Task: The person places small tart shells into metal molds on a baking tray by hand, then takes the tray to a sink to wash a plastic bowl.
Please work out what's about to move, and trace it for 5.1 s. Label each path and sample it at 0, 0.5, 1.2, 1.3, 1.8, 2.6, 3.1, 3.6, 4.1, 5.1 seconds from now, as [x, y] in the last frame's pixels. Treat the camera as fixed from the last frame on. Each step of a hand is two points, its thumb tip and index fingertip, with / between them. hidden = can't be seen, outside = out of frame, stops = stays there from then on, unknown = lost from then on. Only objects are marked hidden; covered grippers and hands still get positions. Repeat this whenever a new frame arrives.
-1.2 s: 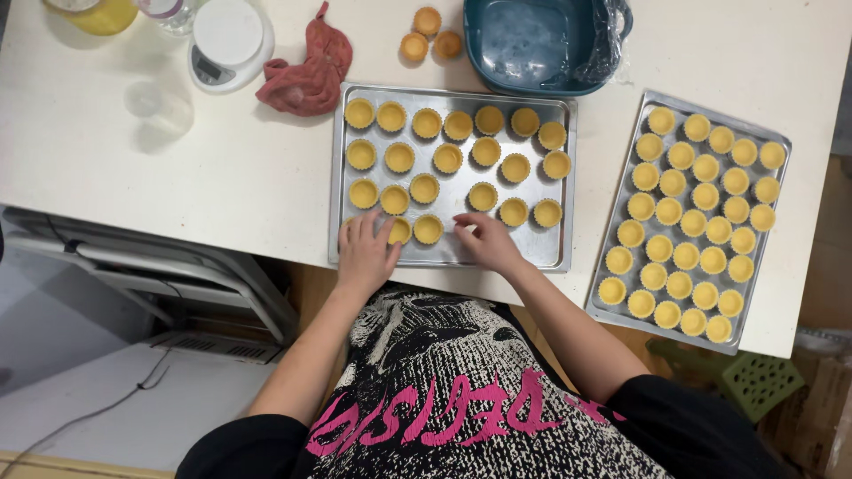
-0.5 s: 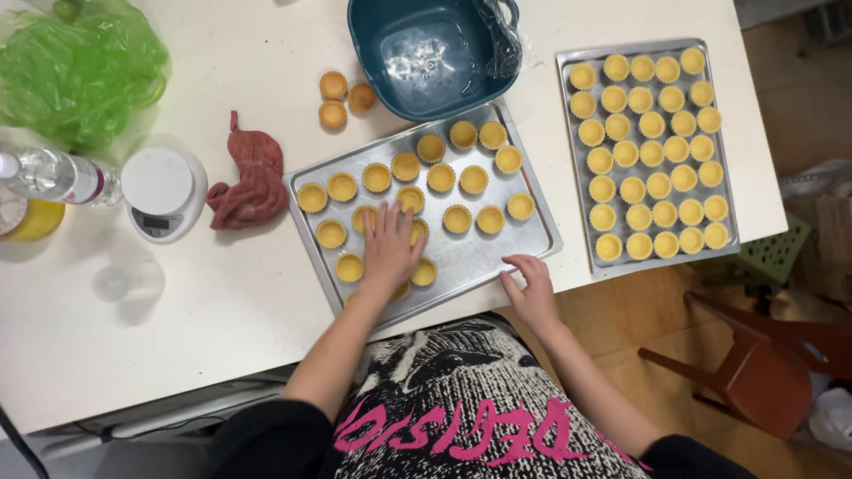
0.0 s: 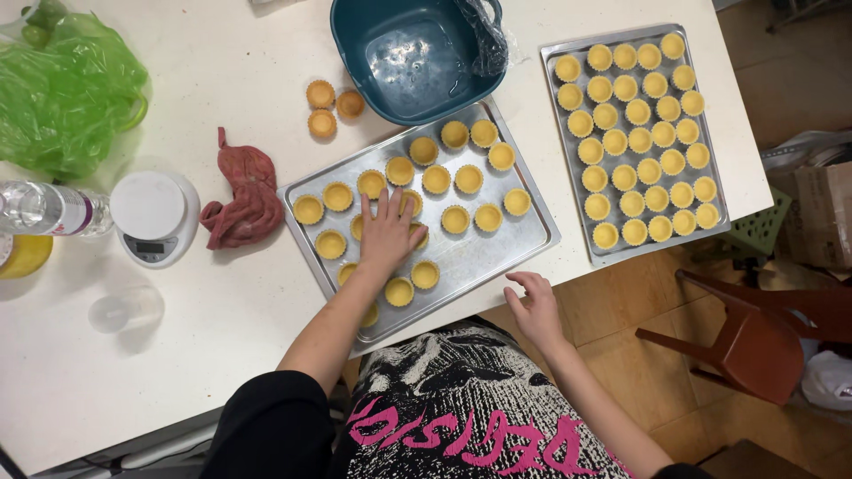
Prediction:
metal baking tray full of tart shells: [635, 144] [635, 144] [635, 144] [635, 144] [635, 138] [659, 16] outside outside outside outside
left hand: [424, 229]/[410, 199] [423, 228]/[412, 197] [563, 276]/[547, 252] [567, 264]/[545, 241] [562, 224]/[526, 220] [648, 133]/[620, 142] [582, 69]/[557, 56] [547, 62]/[522, 56] [727, 146]/[717, 144] [528, 102]/[510, 103]
right hand: [507, 290]/[509, 276] [508, 304]/[509, 291] [656, 273]/[643, 283] [687, 252]/[682, 248] [690, 198]/[686, 196] [718, 17]/[722, 6] outside outside [706, 159]/[694, 154] [784, 74]/[765, 74]

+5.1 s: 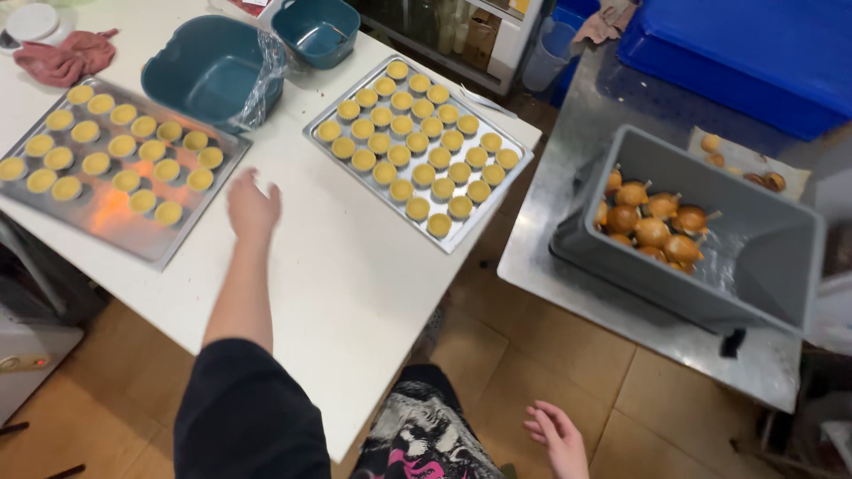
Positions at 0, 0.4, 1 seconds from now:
large teal plastic bowl with cling film: [213, 73] [212, 89] [549, 162]
left hand: [273, 186]/[253, 170] [260, 138]/[250, 126] [465, 240]/[492, 229]
right hand: [541, 412]/[537, 400] [502, 302]/[497, 297] [643, 222]/[607, 210]

